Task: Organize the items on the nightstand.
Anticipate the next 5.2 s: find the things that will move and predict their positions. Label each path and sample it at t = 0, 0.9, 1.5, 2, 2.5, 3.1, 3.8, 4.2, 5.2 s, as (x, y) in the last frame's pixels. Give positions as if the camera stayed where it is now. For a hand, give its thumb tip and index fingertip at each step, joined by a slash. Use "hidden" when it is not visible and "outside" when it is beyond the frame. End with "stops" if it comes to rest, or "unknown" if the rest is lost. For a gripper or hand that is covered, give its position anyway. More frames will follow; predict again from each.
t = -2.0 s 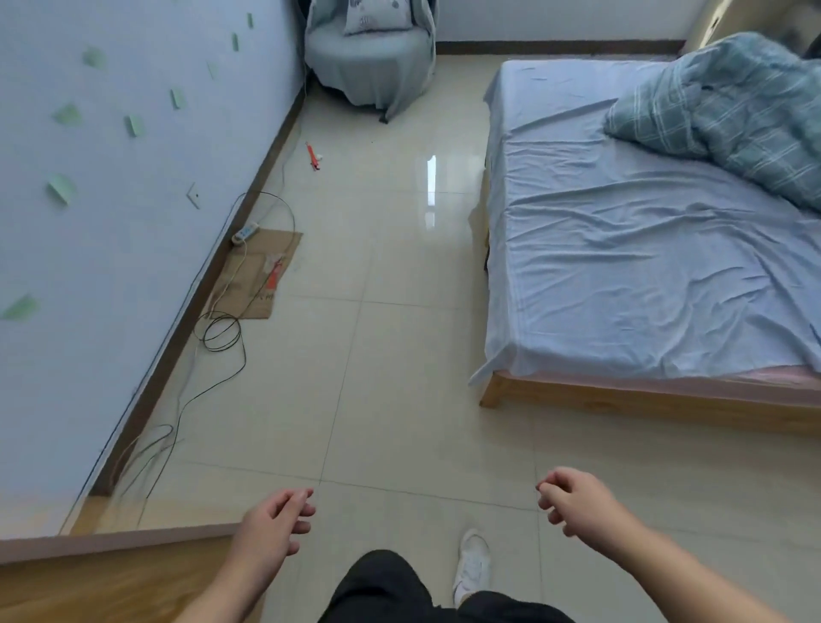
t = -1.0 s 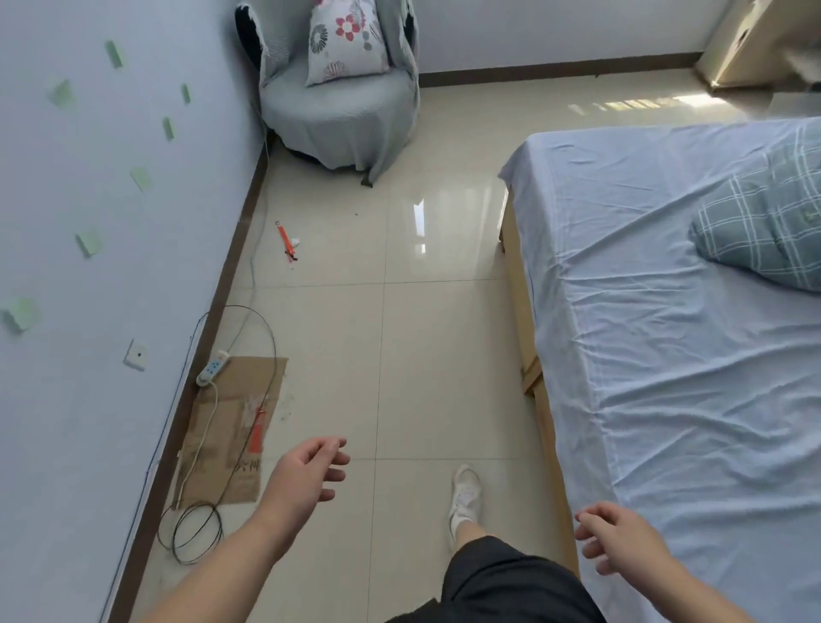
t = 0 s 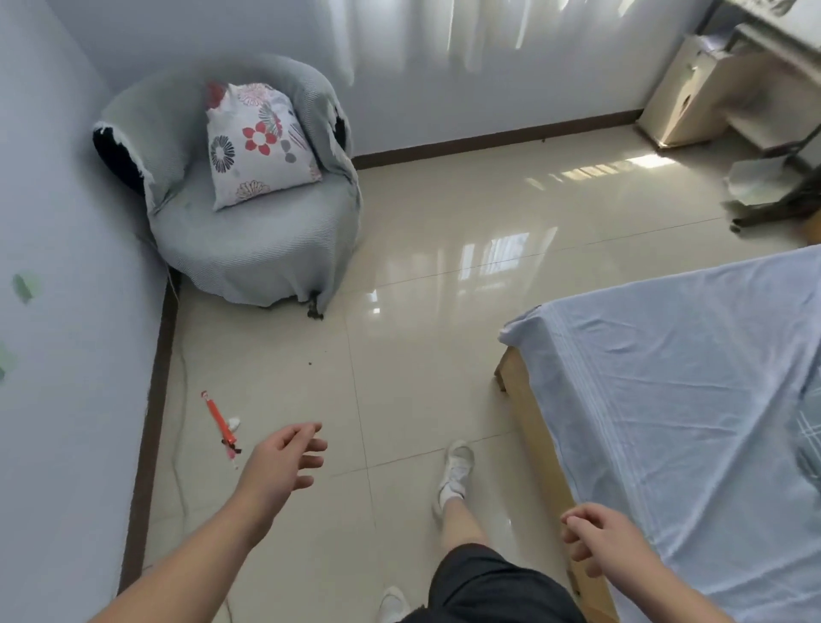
left hand: (305, 429)/(320, 430) (394, 161)/(399, 164) (555, 94)/(558, 100) (660, 85)/(660, 91) outside outside outside outside outside
right hand: (573, 529)/(565, 534) (547, 187)/(540, 187) (653, 190)/(648, 187) (794, 124)/(794, 121) outside outside outside outside outside

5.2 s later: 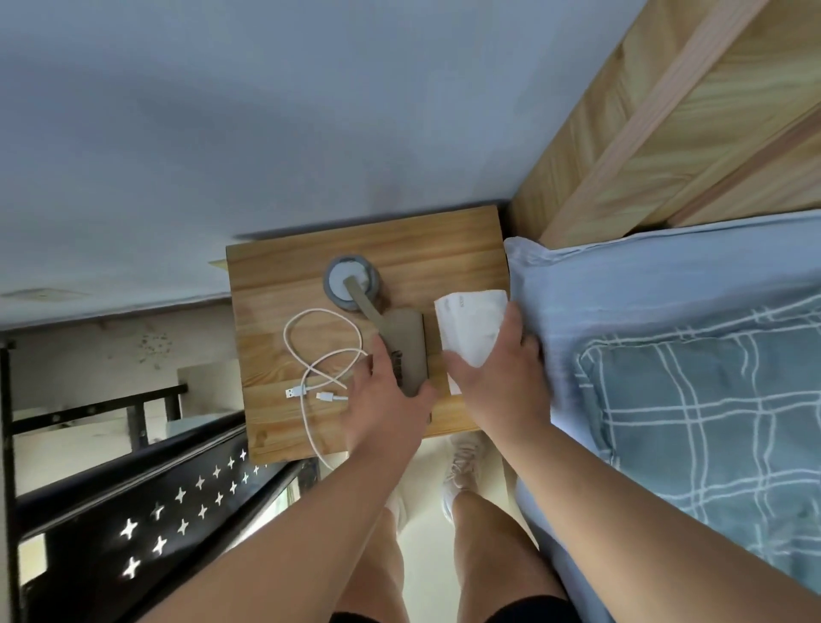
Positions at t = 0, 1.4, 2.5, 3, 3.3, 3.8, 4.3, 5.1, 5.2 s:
white tissue pack: (472, 334) (475, 230) (481, 235) stops
gray-brown glasses case: (404, 349) (424, 244) hidden (417, 248) stops
dark water bottle with strap: (353, 285) (353, 285) (358, 212) (342, 206) stops
white USB cable: (323, 370) (323, 370) (353, 367) (338, 377) (368, 495) hidden hidden hidden hidden
left hand: (426, 380)/(370, 331) (426, 294)/(414, 266) (334, 376)/(330, 358) (324, 385)/(324, 366) (325, 493)/(331, 446) unknown
right hand: (446, 351)/(517, 298) (463, 254)/(494, 211) (342, 241)/(376, 202) (384, 341)/(386, 305) (424, 450)/(391, 406) unknown

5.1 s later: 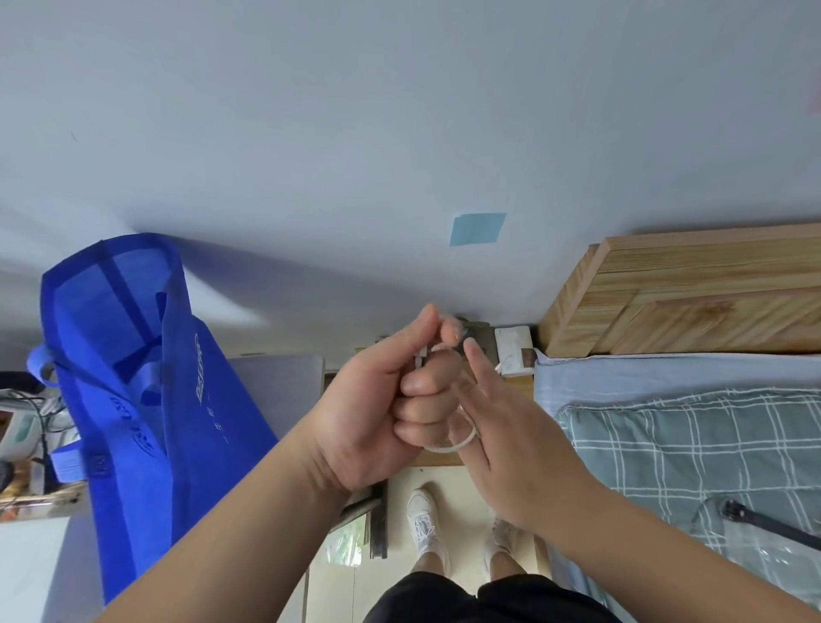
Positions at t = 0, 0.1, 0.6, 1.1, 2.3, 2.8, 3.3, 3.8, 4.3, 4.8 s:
white USB cable: (452, 437) (467, 412) (457, 378) (477, 413) (438, 402) (407, 363) (441, 413) (425, 397) (427, 419) (457, 391)
left hand: (441, 315)/(452, 345) (471, 365)/(465, 395) (418, 303)/(418, 317) (489, 400)/(466, 415) (494, 419)/(458, 458) (363, 329)/(367, 329) (478, 406)/(442, 429) (423, 346)/(438, 388) (444, 356)/(412, 399) (437, 347)/(437, 402)
right hand: (444, 416)/(428, 352) (459, 401)/(452, 383) (456, 411)/(430, 362) (463, 405)/(490, 423) (467, 390)/(467, 391) (486, 410)/(467, 407) (463, 410)/(469, 403) (457, 413)/(451, 410) (432, 429)/(428, 405) (447, 427)/(452, 393)

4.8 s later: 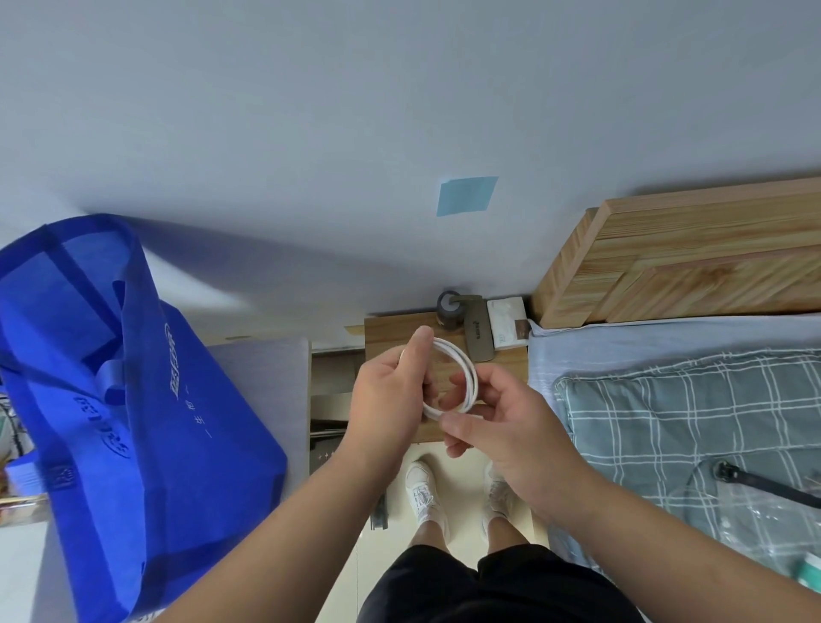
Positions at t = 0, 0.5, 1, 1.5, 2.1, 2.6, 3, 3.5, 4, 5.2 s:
white USB cable: (449, 378) (441, 382) (451, 396) (446, 396) (460, 397) (446, 395) (434, 386) (434, 387) (430, 382) (423, 388)
left hand: (426, 330)/(428, 390) (429, 336)/(433, 401) (434, 349)/(457, 412) (448, 404)/(444, 416) (453, 402)/(459, 410) (451, 379)/(460, 398) (422, 352)/(423, 401) (426, 355)/(439, 404) (419, 355)/(451, 397) (405, 358)/(417, 398)
right hand: (440, 418)/(444, 379) (447, 388)/(448, 387) (447, 387)/(439, 407) (455, 397)/(451, 409) (464, 389)/(459, 402) (443, 414)/(444, 416) (457, 411)/(429, 398) (446, 414)/(423, 398) (430, 420)/(420, 406) (433, 401)/(425, 395)

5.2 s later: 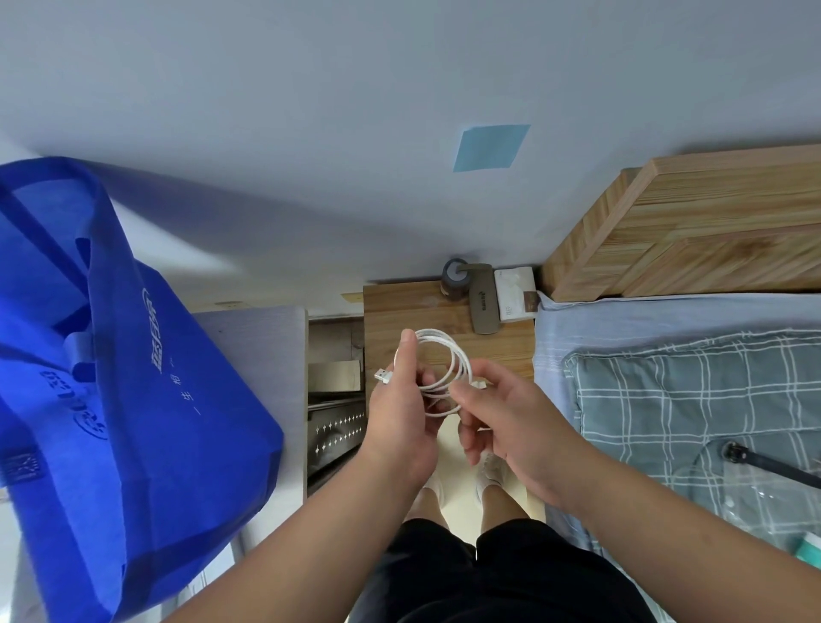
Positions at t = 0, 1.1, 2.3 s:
white USB cable: (439, 370) (427, 317) (423, 307)
left hand: (416, 334)/(430, 379) (420, 325)/(418, 328) (423, 320)/(401, 303)
right hand: (451, 385)/(441, 378) (435, 319)/(432, 324) (444, 323)/(454, 327)

